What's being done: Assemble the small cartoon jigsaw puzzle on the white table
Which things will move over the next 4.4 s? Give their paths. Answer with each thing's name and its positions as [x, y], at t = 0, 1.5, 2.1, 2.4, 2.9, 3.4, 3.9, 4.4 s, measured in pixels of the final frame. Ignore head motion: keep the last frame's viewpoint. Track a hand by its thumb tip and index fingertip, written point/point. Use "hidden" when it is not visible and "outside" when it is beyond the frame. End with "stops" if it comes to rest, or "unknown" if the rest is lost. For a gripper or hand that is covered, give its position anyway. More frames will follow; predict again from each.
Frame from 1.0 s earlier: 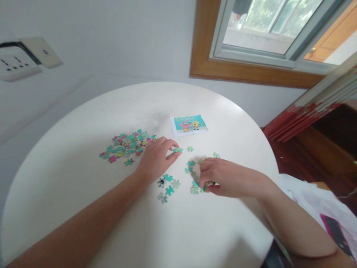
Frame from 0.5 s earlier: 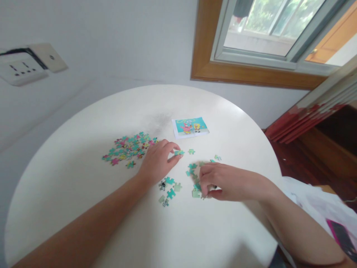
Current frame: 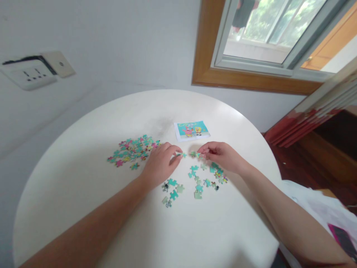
mint green puzzle piece: [197, 154] [210, 157] [215, 156] [215, 156] [215, 156] [215, 156] [215, 156] hidden
right hand: [203, 156]/[198, 155] [215, 155]/[210, 155] [214, 150]/[210, 151] [203, 175]/[197, 178] [184, 192]/[178, 188] [216, 173]/[208, 176] [205, 196]/[199, 195] [202, 183]/[193, 186]

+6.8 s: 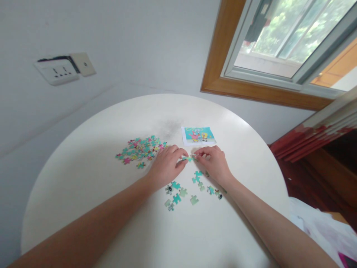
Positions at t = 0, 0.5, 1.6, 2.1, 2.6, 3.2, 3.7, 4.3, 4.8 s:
teal puzzle piece: [194, 156] [199, 156] [210, 149] [221, 162] [220, 170] stops
light teal puzzle piece: [211, 191] [211, 191] [211, 191] [211, 191] [211, 191] [211, 191] [211, 191] [209, 184] [210, 183]
right hand: [198, 156]/[195, 156] [201, 152]/[201, 154] [212, 149]/[213, 150] [224, 161]/[220, 161] [226, 171]/[221, 170] [227, 166]/[222, 166] [216, 180]/[208, 182] [216, 184]/[209, 185] [229, 182]/[224, 177]

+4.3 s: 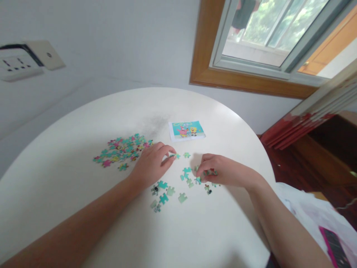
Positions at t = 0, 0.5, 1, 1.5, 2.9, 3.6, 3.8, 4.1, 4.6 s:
yellow patterned puzzle piece: [211, 177] [211, 177] [211, 177] [207, 178] hidden hidden hidden [203, 173] [203, 173]
right hand: [205, 179]/[198, 182] [218, 177]/[213, 172] [218, 177]/[214, 178] [210, 180]/[208, 180] [175, 194]/[173, 194] [175, 195]/[166, 190] [182, 179]/[171, 178] [221, 144]/[210, 140] [214, 157]/[211, 156]

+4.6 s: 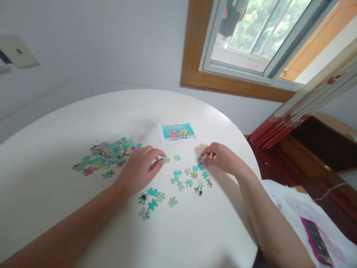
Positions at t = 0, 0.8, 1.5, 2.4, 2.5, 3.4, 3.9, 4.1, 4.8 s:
right hand: [205, 159]/[202, 158] [205, 161]/[199, 159] [210, 153]/[207, 152] [203, 154]/[196, 153] [206, 154]/[198, 153] [208, 160]/[206, 161] [211, 163]/[205, 160] [212, 161]/[205, 161] [207, 159]/[205, 160]

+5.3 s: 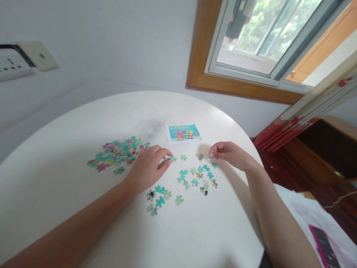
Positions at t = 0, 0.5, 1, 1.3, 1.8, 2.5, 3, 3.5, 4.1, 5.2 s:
light teal puzzle piece: [195, 182] [195, 182] [195, 182] [195, 182] [195, 182] [195, 182] [194, 183] [193, 175] [189, 155] [190, 156]
left hand: [169, 160]/[171, 157] [169, 159]/[171, 157] [170, 159]/[171, 158] [170, 160]/[171, 157] [169, 160]/[171, 157] [170, 160]/[171, 158] [169, 160]/[171, 158] [170, 160]/[171, 158] [173, 164]/[184, 158] [168, 160]/[182, 155]
right hand: [211, 157]/[211, 157] [211, 156]/[212, 156] [213, 157]/[212, 157] [213, 159]/[212, 159] [213, 158]/[212, 158] [199, 184]/[196, 182] [201, 184]/[196, 183] [196, 176]/[195, 175] [193, 154]/[189, 155] [193, 158]/[190, 155]

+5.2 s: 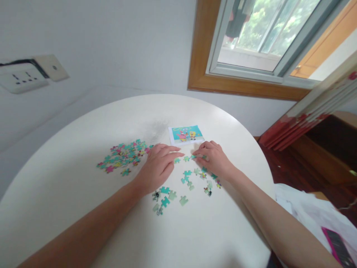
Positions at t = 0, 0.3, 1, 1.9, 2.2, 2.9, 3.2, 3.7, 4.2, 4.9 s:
teal puzzle piece: [210, 168] [210, 168] [210, 168] [210, 168] [210, 168] [210, 168] [210, 168] [210, 166] [208, 158] [204, 156]
light teal puzzle piece: [194, 157] [193, 157] [195, 158] [194, 167] [196, 175] stops
left hand: [172, 161]/[185, 156] [174, 166]/[188, 163] [173, 165]/[186, 159] [166, 156]/[179, 149] [166, 157]/[179, 150] [168, 157]/[179, 150] [168, 157]/[179, 150] [168, 158]/[179, 150] [168, 158]/[179, 150] [173, 163]/[185, 159]
right hand: [196, 159]/[193, 155] [197, 158]/[192, 155] [197, 159]/[193, 156] [197, 169]/[193, 166] [198, 177]/[195, 174] [216, 166]/[210, 167] [215, 168]/[209, 168] [215, 164]/[210, 163] [209, 157]/[206, 155] [207, 158]/[203, 156]

